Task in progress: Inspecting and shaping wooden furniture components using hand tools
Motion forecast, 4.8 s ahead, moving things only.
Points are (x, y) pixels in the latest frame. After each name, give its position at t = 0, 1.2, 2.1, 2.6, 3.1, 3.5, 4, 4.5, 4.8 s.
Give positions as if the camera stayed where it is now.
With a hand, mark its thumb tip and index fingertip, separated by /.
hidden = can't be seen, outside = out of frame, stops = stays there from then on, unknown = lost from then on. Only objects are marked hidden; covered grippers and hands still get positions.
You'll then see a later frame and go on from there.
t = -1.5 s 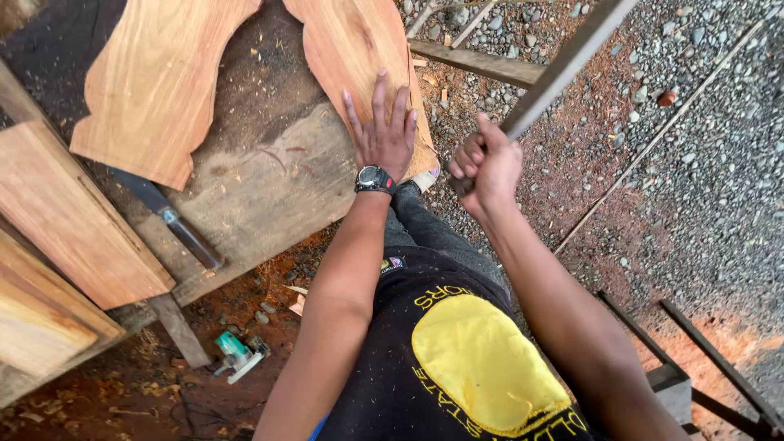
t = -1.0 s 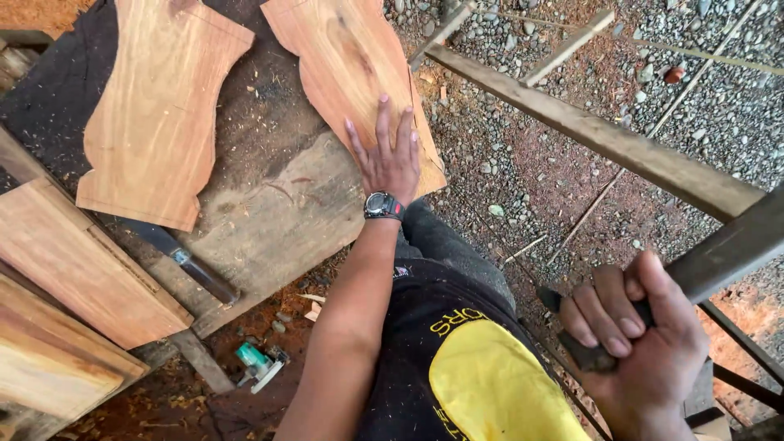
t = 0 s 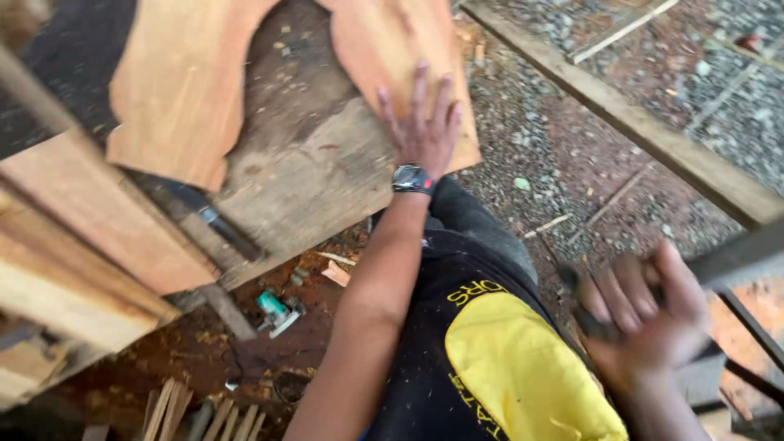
wooden frame bow saw: (649, 135) (576, 72) (622, 97) (719, 134) (706, 124) (632, 83) (704, 130) (731, 137) (683, 120)
curved wooden board with a dark knot: (402, 49) (403, 29) (402, 50) (400, 53) (404, 52) (403, 58) (396, 56) (400, 50) (400, 58)
right hand: (662, 241)/(657, 297) (543, 123)/(546, 150) (587, 151)/(581, 205) (739, 293)/(722, 349) (666, 213)/(656, 258) (569, 141)/(565, 191) (665, 233)/(671, 299) (724, 274)/(707, 318) (642, 210)/(636, 254)

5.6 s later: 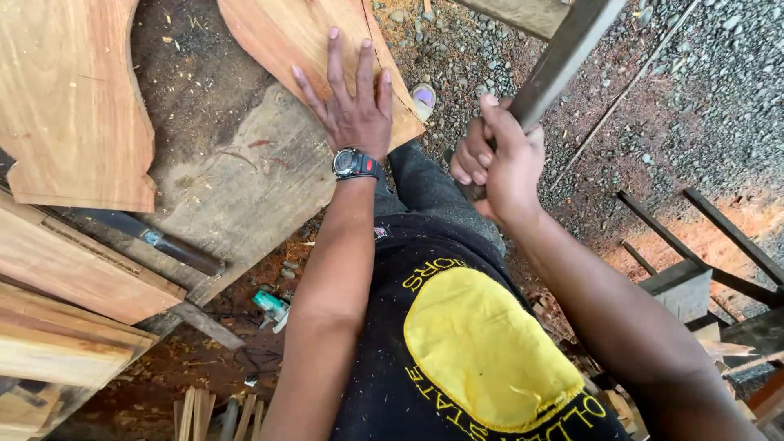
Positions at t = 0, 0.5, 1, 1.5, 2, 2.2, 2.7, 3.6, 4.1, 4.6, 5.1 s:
wooden frame bow saw: (545, 18) (566, 46) (652, 95) (686, 102) (595, 54) (684, 104) (673, 88) (649, 89) (672, 97) (622, 72) (538, 38)
curved wooden board with a dark knot: (312, 34) (311, 40) (307, 36) (314, 27) (305, 31) (307, 26) (304, 20) (293, 17) (295, 21) (294, 18) (302, 15)
left hand: (387, 68)/(370, 40) (393, 69)/(366, 43) (385, 68)/(368, 43) (384, 66)/(367, 42) (379, 69)/(364, 44) (382, 67)/(365, 44) (381, 66)/(364, 41) (377, 68)/(359, 46) (363, 73)/(361, 46) (367, 71)/(359, 41) (371, 73)/(362, 42)
right hand: (484, 100)/(491, 141) (509, 135)/(523, 186) (673, 274)/(665, 329) (672, 281)/(682, 345) (531, 149)/(540, 196) (724, 307)/(709, 350) (617, 206)/(630, 269) (607, 207)/(610, 252) (651, 235)/(648, 270) (572, 190)/(577, 200) (494, 131)/(497, 148)

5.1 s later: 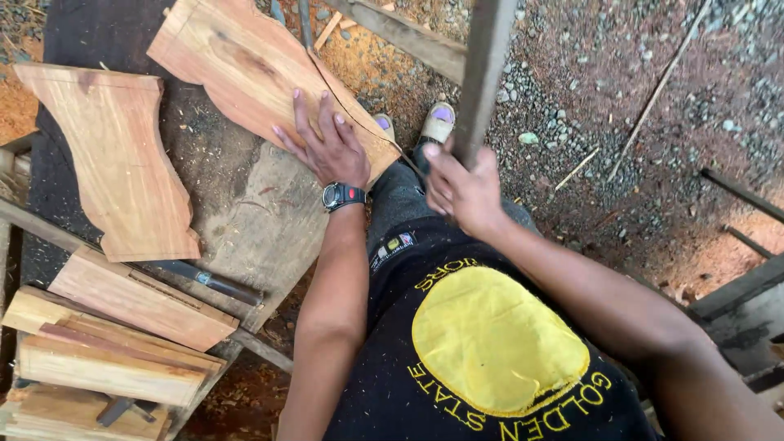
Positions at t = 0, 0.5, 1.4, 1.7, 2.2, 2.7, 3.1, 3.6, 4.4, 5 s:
wooden frame bow saw: (447, 59) (418, 50) (566, 147) (580, 126) (500, 49) (403, 21) (391, 41) (428, 48) outside outside
curved wooden board with a dark knot: (270, 83) (274, 82) (277, 96) (264, 101) (272, 129) (269, 255) (270, 273) (267, 246) (256, 224) (270, 283)
left hand: (338, 116)/(325, 92) (339, 117)/(328, 93) (332, 158)/(273, 165) (373, 147)/(301, 154) (362, 174)/(312, 178) (297, 323)/(300, 276) (295, 363)/(295, 309) (315, 299)/(298, 300) (290, 262)/(287, 257) (284, 277)/(298, 283)
right hand: (430, 148)/(436, 163) (415, 134)/(425, 151) (566, 194)/(569, 207) (572, 169)/(587, 178) (537, 101)/(553, 109) (437, 79)/(452, 73) (421, 104)/(435, 95) (452, 119)/(465, 115) (384, 44)/(403, 56) outside

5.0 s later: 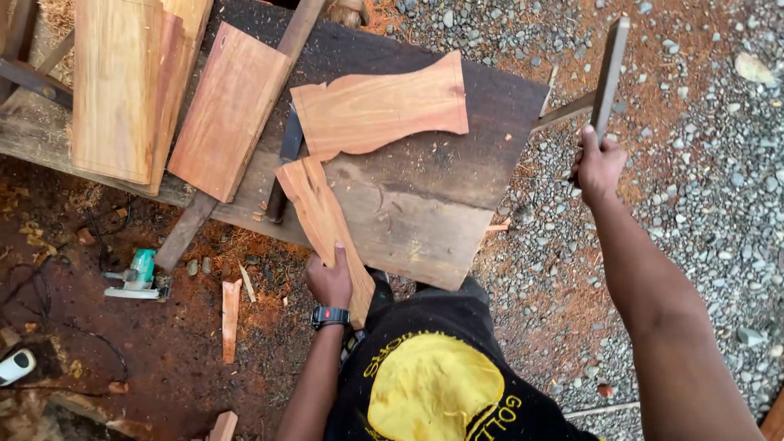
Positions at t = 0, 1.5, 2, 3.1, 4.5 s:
wooden frame bow saw: (582, 105) (398, 22) (411, 16) stops
curved wooden board with a dark knot: (325, 233) (342, 210) (346, 200) (340, 193) (315, 197)
wide-bladed chisel with a dark handle: (288, 153) (288, 153) (288, 153) (194, 198) (61, 198)
left hand: (341, 245)/(332, 256) (360, 240)/(342, 233) (371, 235)/(344, 224) (172, 217)/(156, 219) (76, 190)/(68, 187)
right hand: (587, 126)/(577, 144) (389, 32)/(386, 23) (379, 274)/(378, 254) (383, 228)/(380, 207) (355, 217)/(376, 178)

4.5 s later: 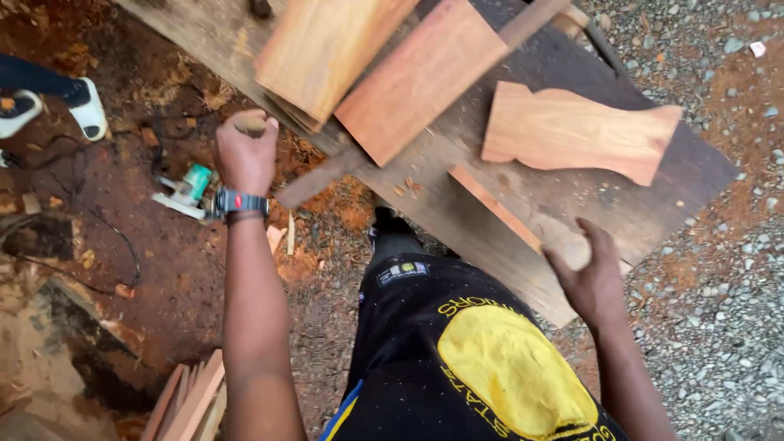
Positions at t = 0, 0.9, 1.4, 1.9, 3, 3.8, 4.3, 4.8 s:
curved wooden board with a dark knot: (500, 212) (507, 206) (499, 232) stops
wide-bladed chisel with a dark handle: (251, 124) (156, 40) outside outside (548, 259) (561, 249) (568, 247) (572, 242)
claw hammer with a wooden handle: hidden outside outside outside outside (681, 415) (648, 390) (632, 364)
left hand: (270, 122)/(264, 116) outside outside outside (619, 313)/(627, 325) (623, 315)/(625, 304) (637, 319)/(635, 308) (637, 297)/(635, 301)
right hand: (545, 249)/(579, 219) (558, 236)/(575, 239) (586, 264)/(591, 262) (577, 213)/(580, 206) (671, 416)/(672, 416) (639, 386)/(629, 401) (598, 369)/(589, 391) (589, 347)/(580, 360)

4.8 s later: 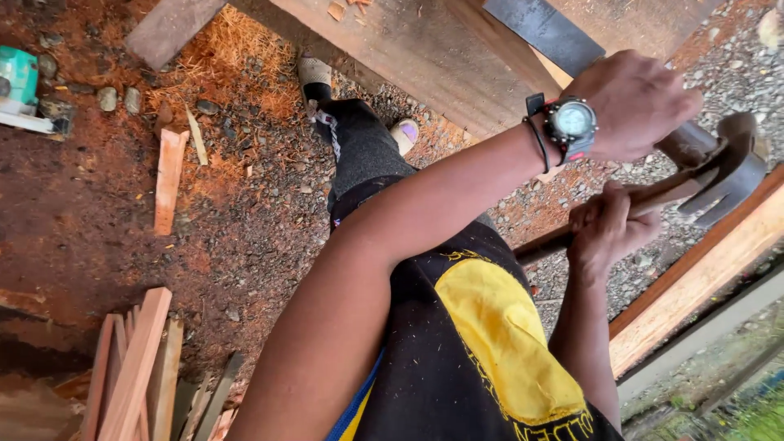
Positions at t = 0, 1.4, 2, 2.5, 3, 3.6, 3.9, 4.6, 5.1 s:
wide-bladed chisel with a dark handle: (582, 59) (595, 50) (590, 50) (588, 42) (591, 12) (585, 21) (577, 17) (568, 5) outside
claw hammer with a wooden handle: (655, 196) (650, 182) (666, 212) (679, 220) (719, 226) (725, 232) (665, 173) (666, 157) (699, 167)
left hand: (665, 115)/(665, 119) (673, 114)/(664, 105) (675, 114)/(666, 110) (672, 104)/(665, 101) (708, 57)/(697, 69) (682, 77)/(678, 73) (690, 84)/(667, 72) (684, 65)/(669, 52) (675, 36)/(676, 24)
right hand: (613, 184)/(601, 202) (596, 172)/(587, 204) (626, 191)/(610, 209) (633, 198)/(615, 216) (678, 201)/(658, 220) (691, 203)/(662, 222) (604, 163)/(603, 187) (609, 143)/(602, 167) (655, 139)/(629, 172)

